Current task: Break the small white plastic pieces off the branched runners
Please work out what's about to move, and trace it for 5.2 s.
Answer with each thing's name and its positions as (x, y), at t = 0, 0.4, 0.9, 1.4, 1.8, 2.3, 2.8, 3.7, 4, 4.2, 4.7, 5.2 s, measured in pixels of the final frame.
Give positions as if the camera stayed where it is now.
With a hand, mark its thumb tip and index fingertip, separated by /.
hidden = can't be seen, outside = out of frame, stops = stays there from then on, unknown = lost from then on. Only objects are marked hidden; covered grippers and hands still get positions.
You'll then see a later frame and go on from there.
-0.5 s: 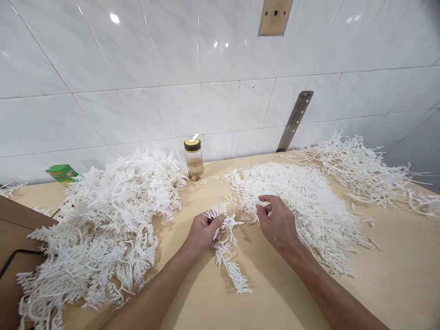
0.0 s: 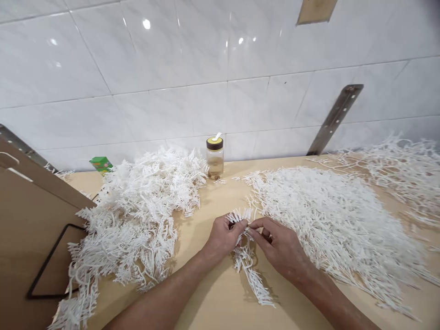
left hand: (251, 220)/(244, 234) (245, 213)/(237, 228) (253, 219)/(244, 232) (254, 218)/(242, 231) (254, 219)/(242, 231) (253, 221)/(244, 234) (256, 222)/(244, 234) (251, 219)/(244, 233) (251, 219)/(244, 235) (251, 219)/(245, 235) (249, 221)/(240, 234) (251, 227)/(242, 237)
right hand: (252, 229)/(251, 230) (250, 232)/(248, 232) (253, 228)/(252, 222) (255, 226)/(250, 225) (255, 227)/(251, 229) (255, 228)/(254, 234) (257, 228)/(253, 232) (290, 210)/(287, 207) (255, 227)/(251, 229) (255, 227)/(250, 229) (255, 228)/(251, 232) (254, 229)/(256, 236)

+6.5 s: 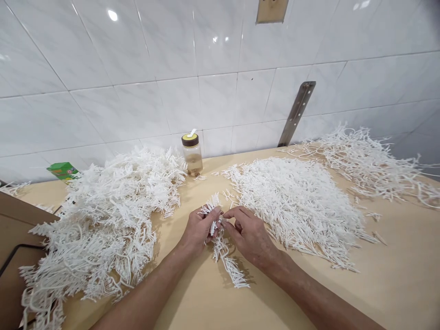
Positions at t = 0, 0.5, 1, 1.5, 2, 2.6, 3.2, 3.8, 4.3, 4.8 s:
white branched plastic runner: (221, 241) (220, 245) (223, 247) (225, 243) (226, 241) (224, 241) (228, 236) (232, 239) (231, 240) (234, 237)
left hand: (223, 207)/(219, 221) (223, 207)/(219, 224) (227, 211)/(218, 225) (227, 213)/(219, 225) (225, 209)/(221, 222) (223, 207)/(220, 221) (219, 203)/(226, 206) (230, 211)/(234, 223) (232, 218)/(230, 223) (233, 223)/(230, 219)
right hand: (227, 220)/(225, 220) (225, 221)/(222, 225) (229, 222)/(229, 228) (240, 215)/(239, 217) (237, 209)/(237, 213) (231, 226)/(226, 220) (250, 203)/(247, 201) (230, 215)/(229, 220) (236, 208)/(239, 215) (240, 204)/(243, 208)

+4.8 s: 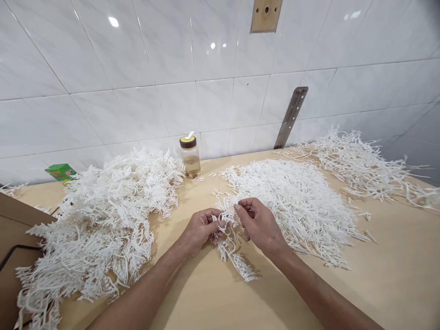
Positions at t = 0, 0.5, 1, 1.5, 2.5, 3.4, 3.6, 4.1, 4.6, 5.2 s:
white branched plastic runner: (230, 237) (222, 222) (227, 227) (220, 217) (222, 221) (229, 226) (228, 226) (227, 225) (227, 234) (228, 232)
left hand: (229, 222)/(226, 219) (224, 212)/(224, 210) (223, 215)/(221, 213) (222, 215)/(217, 217) (225, 217)/(220, 220) (232, 221)/(224, 224) (231, 221)/(223, 225) (230, 221)/(224, 227) (232, 221)/(223, 231) (229, 218)/(223, 224)
right hand: (236, 204)/(239, 208) (227, 227)/(222, 225) (232, 215)/(232, 219) (228, 221)/(228, 222) (227, 223)/(228, 225) (230, 219)/(228, 222) (233, 219)/(230, 225) (233, 219)/(230, 222) (234, 220)/(231, 224) (259, 199)/(258, 199)

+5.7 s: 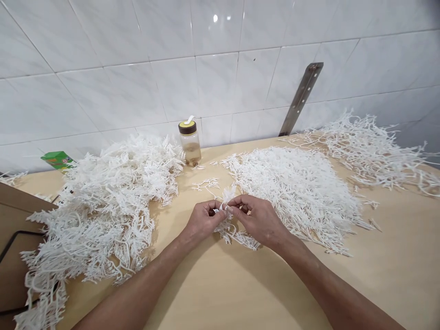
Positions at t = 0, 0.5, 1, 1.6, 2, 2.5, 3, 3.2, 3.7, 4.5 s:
white branched plastic runner: (230, 222) (230, 223) (229, 219) (227, 215) (225, 211) (224, 211) (224, 212) (226, 213) (225, 214) (214, 206)
left hand: (233, 212)/(227, 214) (235, 213)/(228, 219) (233, 209)/(225, 218) (232, 206)/(225, 214) (229, 203)/(221, 210) (230, 206)/(222, 208) (231, 205)/(223, 211) (232, 204)/(222, 212) (233, 207)/(222, 212) (218, 197)/(212, 204)
right hand: (232, 208)/(227, 208) (232, 208)/(229, 214) (234, 209)/(232, 214) (234, 202)/(235, 198) (235, 209)/(233, 213) (228, 210)/(229, 211) (229, 208)/(229, 214) (229, 207)/(232, 215) (230, 213)/(229, 215) (235, 210)/(235, 212)

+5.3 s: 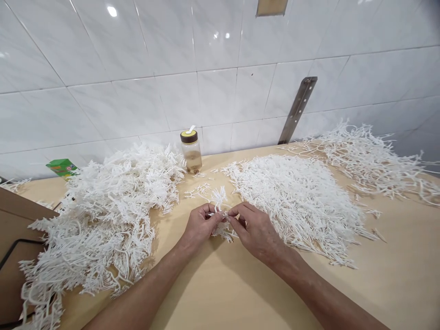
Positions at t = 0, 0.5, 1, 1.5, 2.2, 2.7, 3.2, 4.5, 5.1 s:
left hand: (228, 211)/(220, 218) (228, 210)/(218, 218) (228, 210)/(219, 218) (229, 210)/(218, 218) (222, 207)/(216, 214) (230, 213)/(220, 218) (227, 212)/(220, 218) (219, 202)/(225, 211) (223, 205)/(223, 211)
right hand: (232, 216)/(230, 219) (231, 217)/(226, 219) (230, 219)/(228, 221) (232, 220)/(231, 223) (247, 202)/(251, 204) (230, 216)/(229, 217) (231, 219)/(228, 223) (238, 212)/(233, 212) (231, 215)/(230, 218)

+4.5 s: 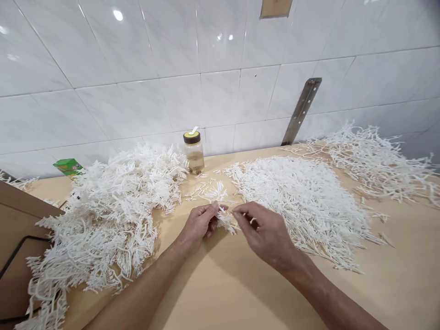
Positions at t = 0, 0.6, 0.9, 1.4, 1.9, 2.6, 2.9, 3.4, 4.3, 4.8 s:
white branched plastic runner: (225, 217) (228, 216) (228, 214) (229, 214) (230, 216) (227, 217) (227, 220) (227, 224) (225, 228) (230, 231)
left hand: (222, 202)/(228, 212) (225, 206)/(226, 212) (227, 210)/(224, 215) (229, 210)/(221, 211) (228, 213)/(228, 212) (229, 210)/(223, 217) (228, 210)/(220, 219) (229, 212)/(228, 219) (234, 216)/(225, 223) (240, 222)/(228, 232)
right hand: (241, 213)/(235, 213) (233, 216)/(232, 219) (233, 216)/(231, 219) (234, 215)/(231, 214) (232, 214)/(229, 208) (231, 212)/(231, 221) (232, 213)/(232, 213) (233, 214)/(234, 219) (237, 214)/(233, 216) (251, 206)/(249, 212)

